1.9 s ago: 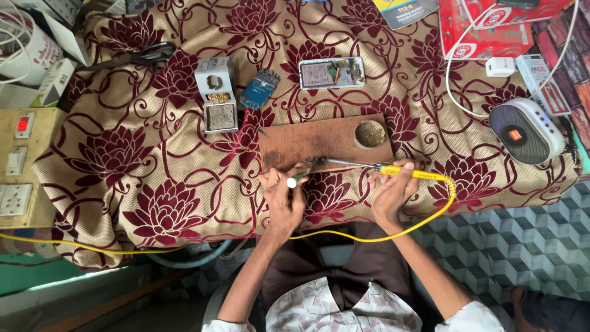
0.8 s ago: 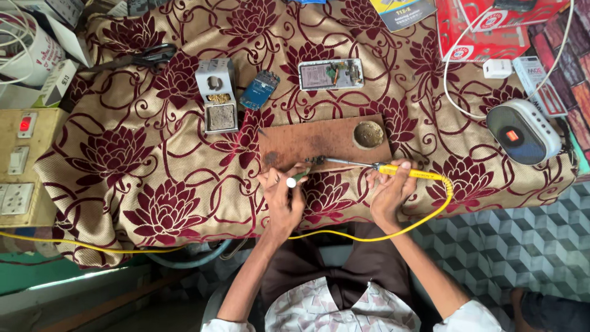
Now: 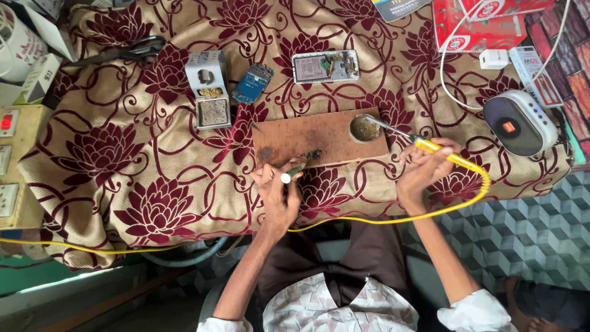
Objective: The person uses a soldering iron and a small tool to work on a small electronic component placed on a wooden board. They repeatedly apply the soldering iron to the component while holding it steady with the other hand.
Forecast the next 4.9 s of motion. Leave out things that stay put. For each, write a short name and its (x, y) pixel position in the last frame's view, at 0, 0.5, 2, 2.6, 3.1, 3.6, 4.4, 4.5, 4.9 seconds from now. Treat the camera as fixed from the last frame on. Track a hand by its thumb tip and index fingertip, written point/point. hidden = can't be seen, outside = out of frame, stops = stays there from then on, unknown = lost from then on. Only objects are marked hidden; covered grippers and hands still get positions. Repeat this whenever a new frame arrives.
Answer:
yellow soldering iron: (423, 144) (417, 145) (389, 161) (386, 160) (385, 161) stops
right hand: (451, 152)/(436, 143) (439, 148)/(425, 146) (409, 155)/(395, 158) (405, 155)/(394, 158) (403, 155)/(393, 161) stops

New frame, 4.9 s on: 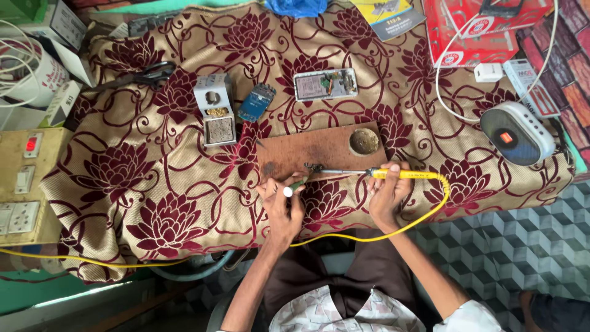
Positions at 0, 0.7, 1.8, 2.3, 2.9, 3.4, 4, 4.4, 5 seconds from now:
yellow soldering iron: (380, 173) (379, 173) (373, 172) (376, 169) (376, 166) (381, 170) (422, 143) stops
green screwdriver with white cap: (296, 185) (288, 183) (289, 180) (292, 185) (274, 171) (279, 170) (273, 160) (270, 154) (270, 154)
small dark circuit board: (313, 168) (313, 168) (309, 160) (311, 161) (258, 141) stops
left hand: (294, 191)/(298, 180) (290, 185)/(291, 174) (290, 182)/(291, 172) (293, 186)/(297, 178) (281, 173)/(285, 171) (271, 175)/(283, 166) (312, 108)/(316, 94) (319, 78)/(324, 72) (331, 95)/(333, 93)
right hand: (395, 165)/(386, 170) (397, 169)/(385, 169) (389, 166)/(381, 167) (393, 168)/(383, 163) (392, 166)/(383, 162) (395, 170)/(386, 164) (426, 155)/(429, 143) (427, 153)/(428, 143) (431, 152)/(426, 142)

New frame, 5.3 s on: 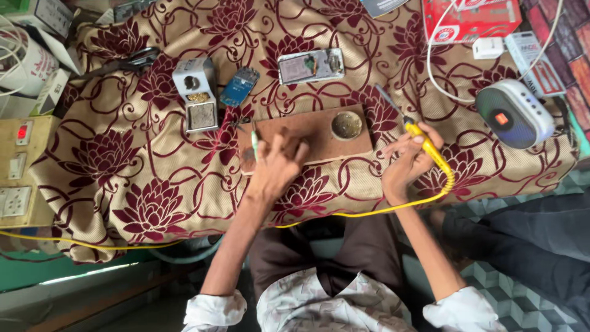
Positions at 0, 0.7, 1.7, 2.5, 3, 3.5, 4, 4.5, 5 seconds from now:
yellow soldering iron: (413, 129) (400, 137) (376, 160) (376, 159) (373, 159) stops
green screwdriver with white cap: (254, 140) (254, 140) (265, 150) (279, 147) (282, 147) (291, 152) (281, 149) (277, 160) (271, 159)
left hand: (289, 158)/(305, 143) (277, 168)/(291, 154) (255, 172)/(265, 160) (268, 143)/(274, 136) (273, 145)/(278, 138) (281, 154)/(285, 145) (276, 149)/(283, 140) (271, 159)/(277, 151) (266, 159)/(276, 153)
right hand: (421, 136)/(420, 124) (398, 142)/(403, 131) (390, 157)/(380, 151) (392, 160)/(381, 152) (388, 157)/(377, 154) (385, 155)/(376, 156) (383, 151)/(375, 153) stops

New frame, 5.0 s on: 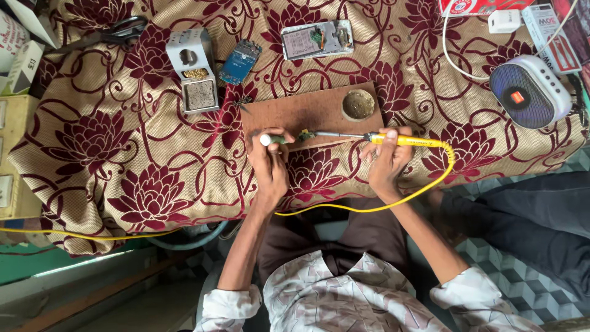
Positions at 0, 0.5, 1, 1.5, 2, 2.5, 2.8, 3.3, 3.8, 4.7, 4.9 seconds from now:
yellow soldering iron: (378, 138) (385, 140) (380, 140) (378, 143) (377, 143) (377, 141) (390, 139) (419, 125) (411, 122) (387, 135) (387, 138)
right hand: (392, 131)/(383, 133) (400, 134)/(389, 133) (395, 134)/(386, 133) (394, 137)/(384, 138) (392, 139)/(383, 139) (396, 138)/(385, 138) (410, 136)/(397, 133) (444, 130)/(433, 116) (432, 126)/(423, 117) (405, 133)/(393, 131) (409, 132)/(394, 133)

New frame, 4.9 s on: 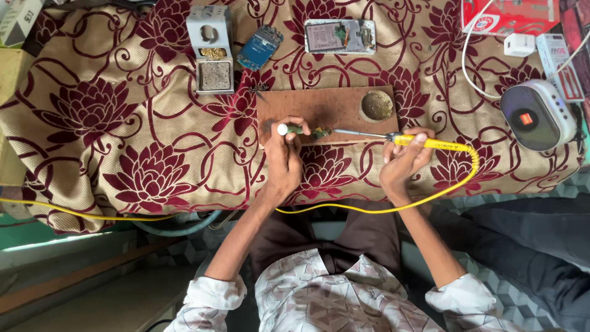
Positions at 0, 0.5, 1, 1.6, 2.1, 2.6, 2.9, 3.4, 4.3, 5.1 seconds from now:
right hand: (424, 136)/(408, 135) (418, 133)/(404, 132) (415, 135)/(401, 134) (412, 135)/(399, 134) (412, 135)/(400, 134) (418, 134)/(403, 132) (414, 134)/(399, 133) stops

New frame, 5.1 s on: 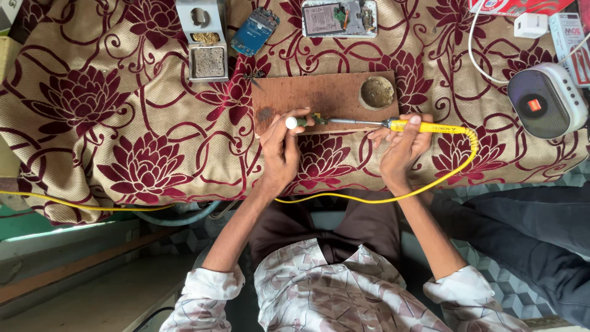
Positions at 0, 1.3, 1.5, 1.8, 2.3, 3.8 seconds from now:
yellow soldering iron: (397, 124) (409, 127) (400, 125) (399, 125) (395, 128) (380, 134)
right hand: (416, 119)/(402, 120) (431, 123)/(419, 121) (420, 123)/(407, 121) (418, 119)/(405, 120) (414, 121)/(402, 123) (392, 141)/(385, 129)

